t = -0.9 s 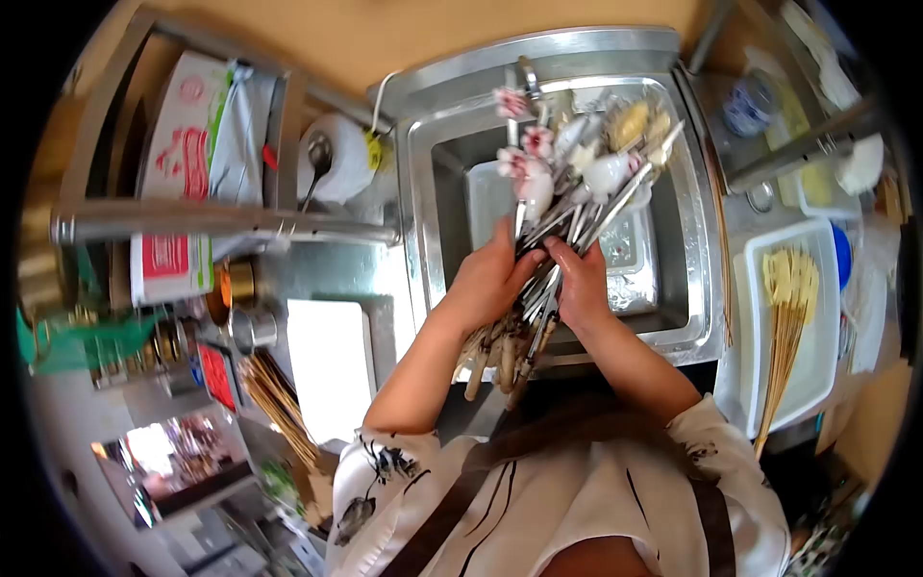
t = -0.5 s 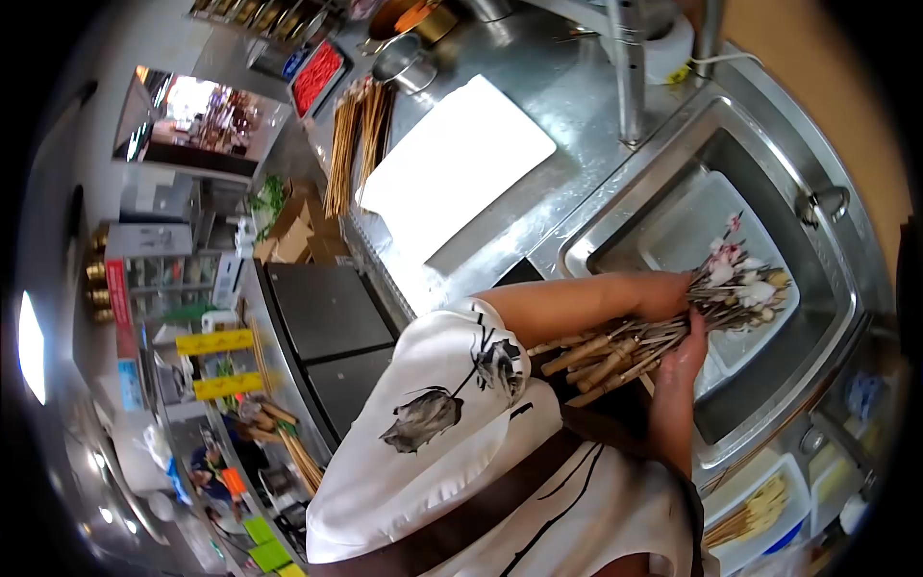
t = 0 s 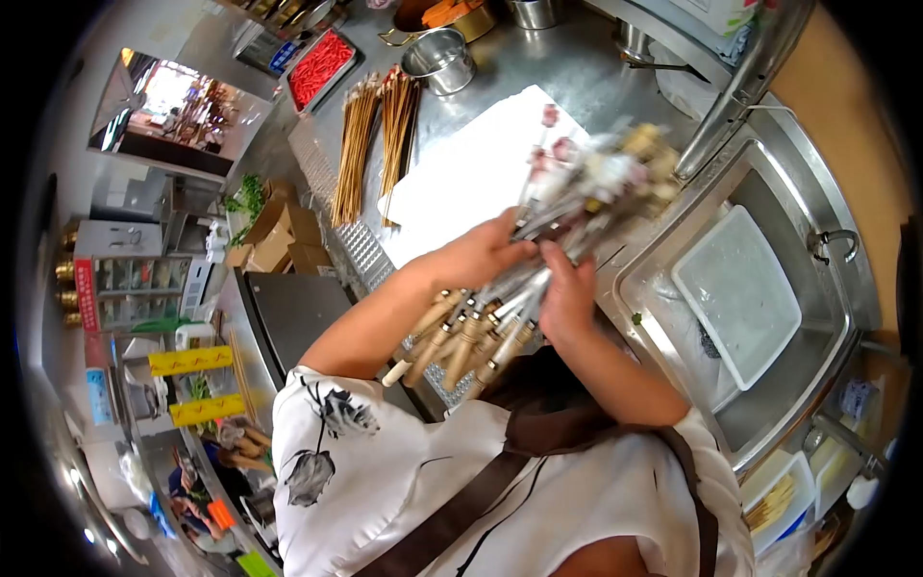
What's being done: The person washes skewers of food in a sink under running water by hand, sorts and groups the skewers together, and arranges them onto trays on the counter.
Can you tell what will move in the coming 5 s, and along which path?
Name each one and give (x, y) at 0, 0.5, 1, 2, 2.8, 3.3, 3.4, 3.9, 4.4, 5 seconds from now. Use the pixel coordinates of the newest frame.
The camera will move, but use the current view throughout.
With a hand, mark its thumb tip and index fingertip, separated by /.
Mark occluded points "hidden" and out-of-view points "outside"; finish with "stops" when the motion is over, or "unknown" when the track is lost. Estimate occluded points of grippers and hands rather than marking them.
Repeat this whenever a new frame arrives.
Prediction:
bunch of wooden-handled metal seafood skewers: (531, 263) (487, 209) (477, 220) stops
bundle of bamboo skewers with pale tips: (355, 150) (355, 150) (355, 150) (351, 147) (333, 164) (340, 157) (363, 148) (394, 132) (454, 152) (429, 165)
bundle of bamboo skewers with red tips: (397, 138) (397, 138) (397, 138) (387, 134) (372, 138) (402, 130) (426, 133) (524, 133) (526, 138) (533, 147)
left hand: (535, 248)/(532, 224) (470, 201)/(475, 171) (433, 169)/(428, 152) (360, 187)/(341, 183) (343, 195)/(343, 193) (328, 225)/(328, 210) (338, 221)/(340, 206) (373, 196)/(376, 183) (391, 204)/(395, 184) (397, 210)/(404, 143)
right hand: (546, 245)/(560, 225) (498, 205)/(510, 201) (526, 243)/(534, 225) (384, 175)/(396, 132) (360, 166)/(379, 150) (385, 192)/(406, 142) (402, 199)/(426, 149) (461, 252)/(497, 202) (464, 274)/(502, 209) (460, 274)/(498, 221)

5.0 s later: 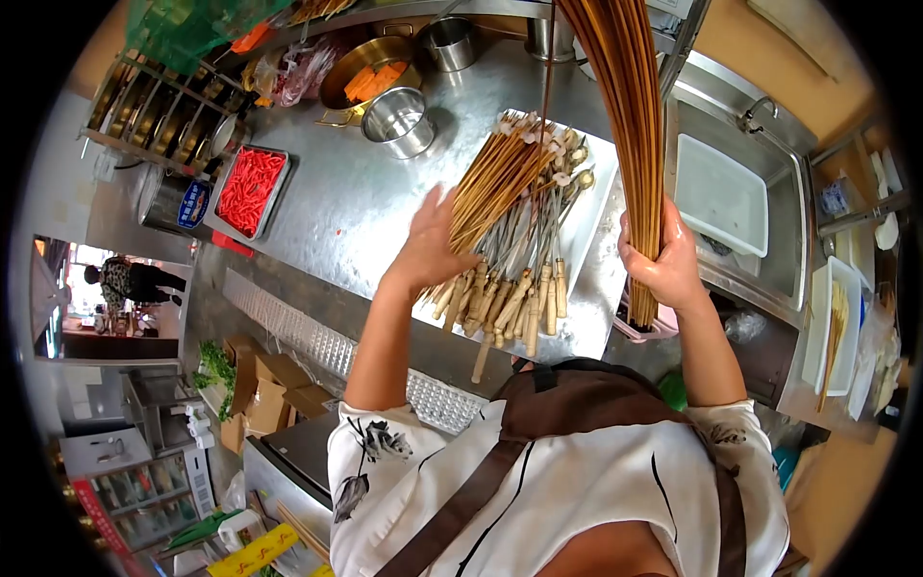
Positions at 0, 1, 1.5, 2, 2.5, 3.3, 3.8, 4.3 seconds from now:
bundle of bamboo skewers with red tips: (637, 123) (462, 172) (448, 209) (432, 223) (327, 237) (370, 180) (381, 189) (403, 191)
left hand: (477, 254)/(453, 186) (507, 167)/(498, 155) (469, 185)/(472, 184) (437, 193)/(441, 200) (362, 217)/(352, 215) (380, 222)/(382, 213) (395, 216)/(396, 207) (413, 215)/(419, 206)
right hand: (626, 247)/(633, 190) (600, 250)/(602, 199) (552, 265)/(528, 240) (560, 309)/(532, 280) (620, 236)/(617, 223) (621, 311)/(613, 304) (621, 396)/(615, 390) (640, 295)/(632, 287)

